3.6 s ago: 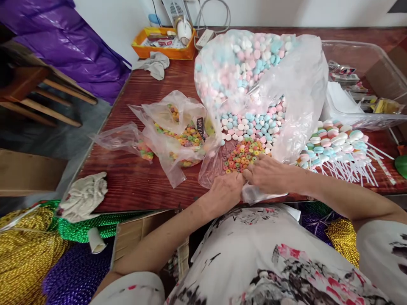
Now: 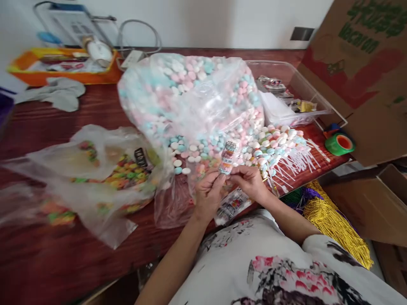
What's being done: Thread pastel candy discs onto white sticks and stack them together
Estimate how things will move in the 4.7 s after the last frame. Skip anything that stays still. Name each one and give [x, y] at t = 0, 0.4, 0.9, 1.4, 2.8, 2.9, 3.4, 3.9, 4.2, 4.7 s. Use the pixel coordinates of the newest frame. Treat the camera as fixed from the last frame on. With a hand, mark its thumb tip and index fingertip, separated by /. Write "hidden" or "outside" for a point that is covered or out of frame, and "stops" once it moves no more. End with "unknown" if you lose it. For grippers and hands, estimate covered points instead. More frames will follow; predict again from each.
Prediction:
candy skewer in printed wrapper: [228, 156] [216, 160] [198, 163] [217, 168] [233, 194] [244, 231] [245, 267] [238, 267] [233, 266] hidden
gold twist tie: hidden hidden [213, 186] [202, 180] [215, 206] [216, 208] [218, 237] [209, 243] hidden hidden
left hand: [225, 176]/[227, 180] [214, 181]/[219, 184] [206, 181]/[210, 183] [211, 184]/[216, 191] [217, 206]/[209, 219] [218, 223]/[212, 234] [221, 258]/[205, 266] [211, 263]/[197, 268] [210, 262]/[199, 264] [175, 193]/[180, 199]
right hand: [228, 178]/[227, 179] [219, 185]/[216, 182] [219, 188]/[213, 190] [221, 191]/[211, 191] unknown

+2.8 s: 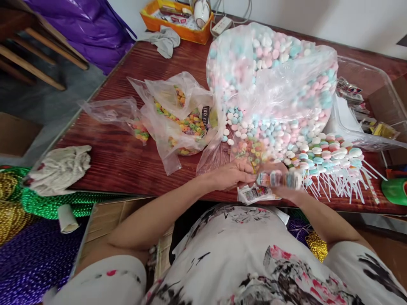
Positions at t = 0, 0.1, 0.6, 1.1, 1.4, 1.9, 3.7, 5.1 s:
candy skewer in printed wrapper: [279, 180] [276, 216] [275, 247] [268, 243] [260, 239] hidden hidden hidden
gold twist tie: [255, 181] [255, 183] [253, 208] [244, 208] hidden hidden hidden hidden
left hand: [260, 182]/[246, 189] [257, 197]/[246, 202] [254, 226]/[239, 224] [245, 225]/[231, 222] [242, 223]/[230, 219] [233, 152]/[231, 160] [224, 210]/[232, 209] [210, 127]/[210, 114]

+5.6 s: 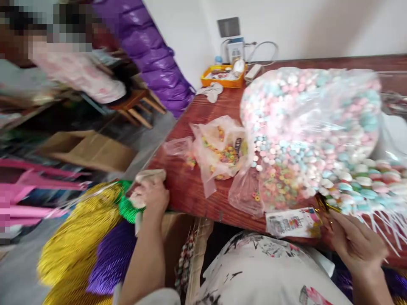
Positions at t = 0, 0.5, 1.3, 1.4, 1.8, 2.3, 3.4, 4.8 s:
crumpled beige rag: [145, 180] [281, 113] [317, 120] [317, 121] [288, 111] stops
left hand: [187, 182]/[183, 177] [310, 102]/[301, 101] [302, 129]/[305, 119] [300, 124]/[306, 116] [275, 117]/[279, 117] unknown
right hand: [329, 222]/[326, 212] [356, 225]/[352, 214] [358, 227]/[356, 215] [355, 228]/[356, 218] [351, 230]/[348, 220] [357, 230]/[353, 221] outside outside

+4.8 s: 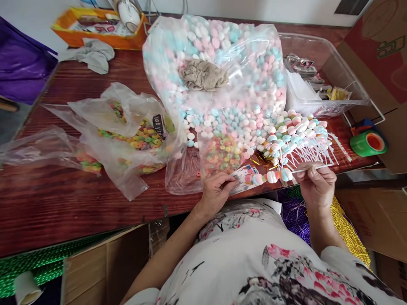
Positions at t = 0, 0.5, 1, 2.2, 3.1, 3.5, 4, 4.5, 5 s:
pastel candy skewer on white stick: [272, 177] [257, 175] [251, 179] [243, 179] [242, 177] [244, 186] [240, 180] stops
printed clear candy wrapper: [242, 178] [240, 179] [239, 182] [233, 181] [233, 181] [238, 196] [235, 183] stops
left hand: [237, 182]/[236, 184] [235, 183]/[233, 185] [247, 191]/[252, 179] [252, 193]/[248, 184] [249, 188]/[240, 183] [253, 221]/[244, 205] [253, 194]/[248, 184] [249, 190]/[240, 183] [249, 187]/[236, 182]
right hand: [310, 168]/[307, 170] [290, 167]/[288, 168] [284, 165]/[281, 167] [265, 177]/[262, 180] [261, 161]/[263, 165] [262, 170]/[260, 173] [252, 169]/[254, 173] [255, 169]/[256, 177] [256, 174]/[253, 178]

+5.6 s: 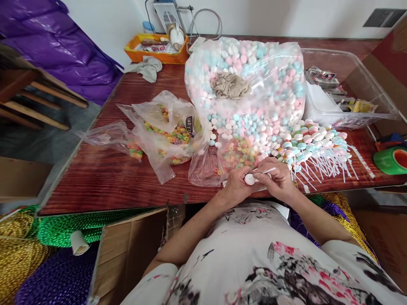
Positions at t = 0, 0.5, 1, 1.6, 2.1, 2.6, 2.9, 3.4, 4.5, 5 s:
pastel candy skewer on white stick: [250, 179] [256, 180] [253, 176] [251, 176] [246, 178] [246, 188] [251, 175] [246, 176] [239, 181] [238, 176]
printed clear candy wrapper: [245, 180] [249, 184] [247, 181] [243, 179] [243, 181] [242, 189] [244, 178] [242, 179] [237, 183] [236, 178]
left hand: [265, 184]/[252, 182] [262, 201]/[260, 191] [263, 187]/[252, 182] [254, 184]/[246, 182] [247, 174]/[244, 178] [257, 205]/[254, 195] [256, 192]/[253, 182] [239, 180]/[238, 179] [250, 194]/[248, 186] [246, 181]/[240, 177]
right hand: [255, 176]/[256, 182] [269, 177]/[267, 181] [259, 168]/[261, 176] [261, 170]/[266, 177] [253, 171]/[256, 184] [254, 186]/[251, 189] [262, 166]/[262, 172] [256, 165]/[263, 176] [246, 174]/[251, 178] [246, 172]/[245, 177]

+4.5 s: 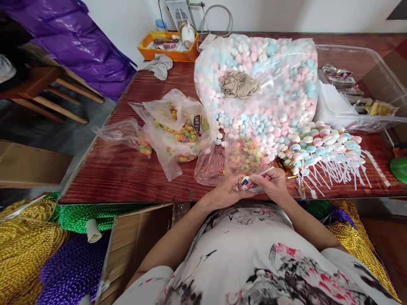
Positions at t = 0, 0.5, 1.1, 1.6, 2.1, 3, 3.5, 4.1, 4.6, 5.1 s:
pastel candy skewer on white stick: [244, 182] [243, 177] [246, 182] [249, 179] [247, 169] [234, 207] [250, 204] [247, 198] [243, 194] [238, 171]
printed clear candy wrapper: [242, 184] [242, 179] [243, 184] [248, 179] [244, 167] [230, 210] [248, 205] [244, 202] [240, 198] [235, 176]
gold twist tie: hidden hidden hidden hidden hidden hidden hidden hidden [291, 194] [255, 162]
left hand: [255, 196]/[253, 187] [252, 183]/[246, 178] [255, 183]/[257, 183] [252, 182]/[255, 186] [246, 168]/[248, 173] [251, 200]/[243, 209] [259, 198]/[252, 206] [261, 188]/[258, 194] [259, 182]/[258, 179] [250, 159]/[251, 160]
right hand: [252, 176]/[257, 180] [252, 174]/[251, 179] [257, 182]/[252, 177] [258, 176]/[257, 180] [248, 176]/[249, 177] [254, 195]/[251, 198] [264, 200]/[259, 194] [303, 191]/[302, 193] [295, 188]/[291, 189] [255, 166]/[258, 165]

